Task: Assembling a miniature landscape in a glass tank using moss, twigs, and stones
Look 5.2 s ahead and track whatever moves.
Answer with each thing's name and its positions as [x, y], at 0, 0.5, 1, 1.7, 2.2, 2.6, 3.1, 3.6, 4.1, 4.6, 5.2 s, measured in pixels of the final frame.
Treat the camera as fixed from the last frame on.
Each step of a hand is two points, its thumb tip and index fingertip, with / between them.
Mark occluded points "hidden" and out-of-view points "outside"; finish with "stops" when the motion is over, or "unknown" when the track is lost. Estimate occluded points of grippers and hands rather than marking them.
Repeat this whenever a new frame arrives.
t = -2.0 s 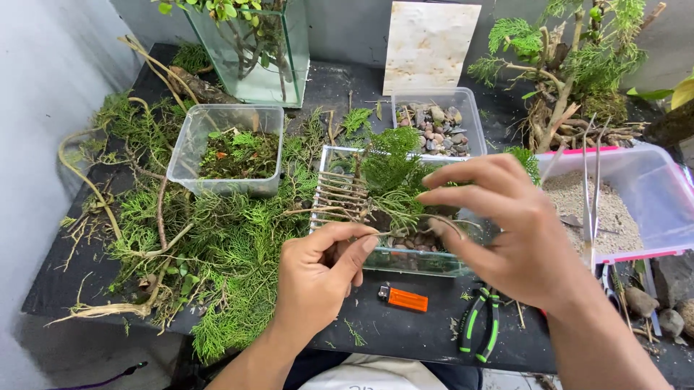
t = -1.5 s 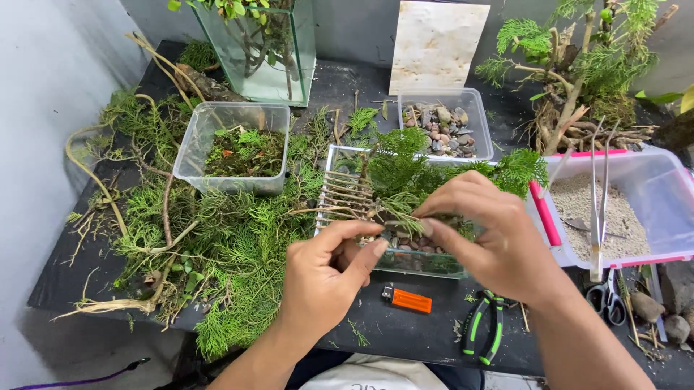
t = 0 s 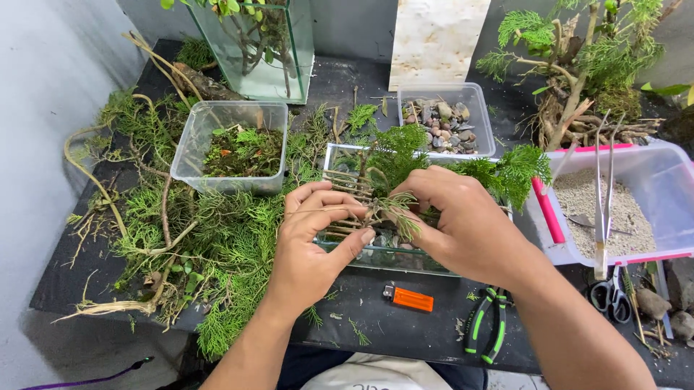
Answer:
thin flexible brown twig: [380, 184] [396, 212] [443, 207] [420, 221] [421, 221] [422, 219] [437, 212] [431, 206] [427, 216] [417, 219] [421, 225]
right hand: [395, 214]/[392, 212] [437, 186]/[422, 176] [531, 206]/[521, 193] [430, 234]/[427, 222] [432, 233]/[427, 223] [429, 237]/[428, 216] [462, 212]/[459, 198] [451, 216]/[448, 201] [459, 220]/[459, 200] [414, 209]/[411, 206] [415, 220]/[414, 211]

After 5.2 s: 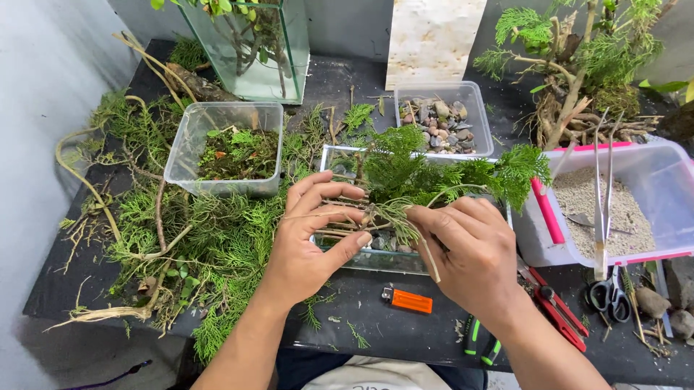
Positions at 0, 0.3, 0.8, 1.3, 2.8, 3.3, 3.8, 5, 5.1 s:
thin flexible brown twig: [418, 227] [423, 211] [404, 216] [405, 219] [405, 216] [407, 215] [408, 215] [417, 213] [416, 213]
right hand: [412, 223]/[411, 213] [419, 217]/[417, 213] [422, 221]/[410, 218] [417, 221]/[410, 217] [401, 227]/[390, 218] [409, 224]/[403, 216] [408, 224]/[403, 216] [424, 218]/[429, 190] [421, 220]/[426, 191]

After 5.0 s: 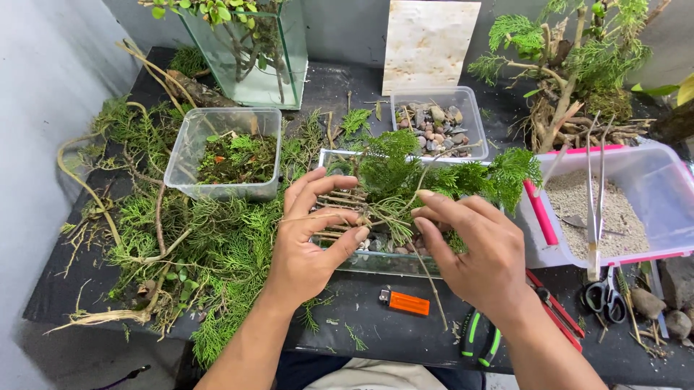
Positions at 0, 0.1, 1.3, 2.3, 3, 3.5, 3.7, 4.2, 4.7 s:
thin flexible brown twig: [411, 214] [410, 214] [432, 336] [423, 330] [421, 308] [417, 306] [416, 301] [420, 304] [412, 311]
green and black cutting pliers: [479, 334] [479, 334] [479, 334] [479, 334] [488, 312] [542, 322] [551, 333] [458, 333] [443, 336]
left hand: [365, 229]/[365, 224] [365, 229]/[365, 224] [428, 344]/[420, 340] [417, 333]/[415, 326] [386, 312]/[387, 310] [384, 309]/[386, 307] [386, 309]/[388, 305] [411, 322]/[410, 307] [411, 328]/[406, 314]
right hand: [418, 220]/[422, 192] [415, 221]/[419, 193] [435, 335]/[433, 327] [425, 337]/[421, 331] [464, 320]/[512, 296] [561, 339]/[524, 289] [540, 363]/[531, 307] [464, 360]/[455, 303] [453, 360]/[436, 312]

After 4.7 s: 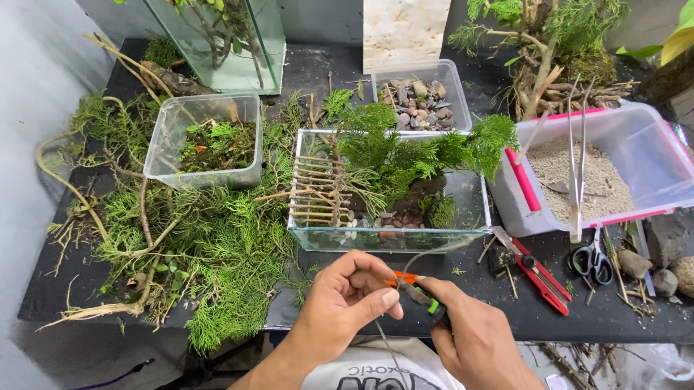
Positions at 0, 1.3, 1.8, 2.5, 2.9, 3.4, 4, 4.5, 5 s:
thin flexible brown twig: [397, 280] [396, 281] [396, 296] [379, 313] [392, 304] [394, 299] [392, 286] [390, 307] [392, 304]
green and black cutting pliers: [430, 303] [426, 304] [429, 309] [451, 301] [448, 309] [474, 312] [457, 312] [423, 323] [420, 323]
left hand: [396, 296]/[391, 283] [391, 307]/[387, 279] [396, 311]/[420, 296] [380, 271]/[397, 257] [367, 264]/[379, 256] [349, 287]/[350, 267] [366, 306]/[367, 303] [378, 317]/[368, 313] [379, 314]/[372, 315]
right hand: [443, 327]/[424, 282] [442, 321]/[417, 282] [437, 329]/[417, 297] [452, 319]/[420, 307] [421, 328]/[421, 330] [437, 322]/[444, 336] [459, 335]/[431, 322] [423, 342]/[405, 304] [419, 344]/[398, 300]

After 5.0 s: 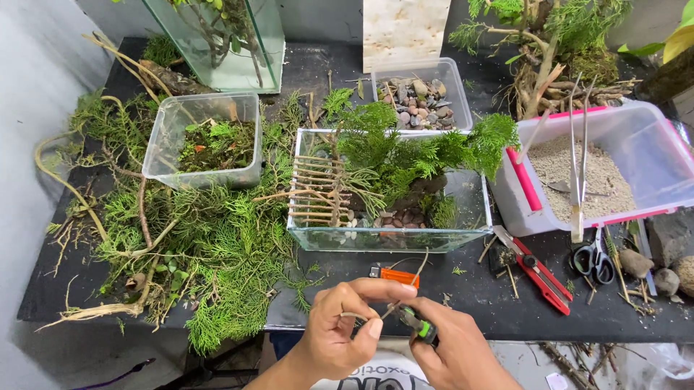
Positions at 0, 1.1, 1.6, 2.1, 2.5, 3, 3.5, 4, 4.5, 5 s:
thin flexible brown twig: [393, 308] [394, 311] [394, 311] [392, 306] [418, 317] [386, 286] [350, 262] [353, 261] [391, 268] [386, 229]
green and black cutting pliers: [421, 326] [422, 323] [420, 322] [426, 323] [461, 329] [448, 304] [423, 288] [421, 298] stops
left hand: [379, 318]/[372, 319] [385, 320]/[377, 318] [384, 319]/[377, 317] [379, 314]/[371, 316] [408, 319]/[411, 319] [379, 294]/[380, 294] [352, 277]/[358, 266] [343, 282]/[338, 260] [366, 278]/[372, 266] [353, 259]/[345, 238]
right hand: [420, 347]/[399, 302] [423, 344]/[400, 294] [421, 341]/[408, 308] [430, 336]/[414, 317] [436, 325]/[428, 308] [454, 314]/[447, 290] [428, 304]/[428, 257] [427, 315]/[414, 260] [431, 284]/[427, 265] [385, 235]/[382, 237]

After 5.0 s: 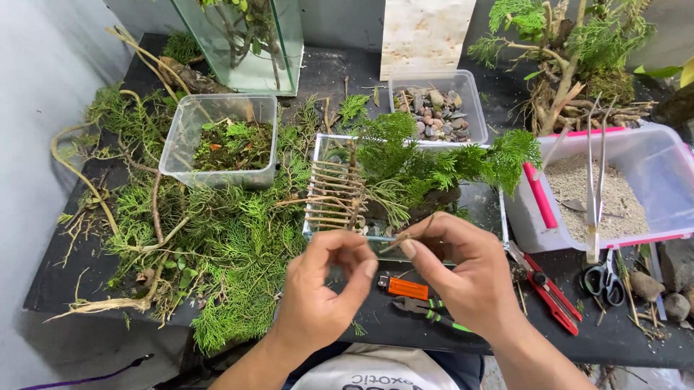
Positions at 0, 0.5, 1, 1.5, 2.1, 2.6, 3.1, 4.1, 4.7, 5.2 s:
thin flexible brown twig: [406, 238] [400, 204] [385, 206] [385, 210] [378, 213] stops
left hand: [372, 266]/[365, 245] [350, 231]/[323, 192] [367, 217]/[359, 207] [363, 215]/[362, 211] stops
right hand: [405, 244]/[401, 246] [400, 210]/[396, 206] [382, 208]/[399, 220] [401, 223]/[385, 205] [404, 221]/[387, 213] [389, 222]/[388, 213] [401, 212]/[393, 197] [392, 216]/[394, 207] [391, 215]/[392, 210] [441, 207]/[410, 183]

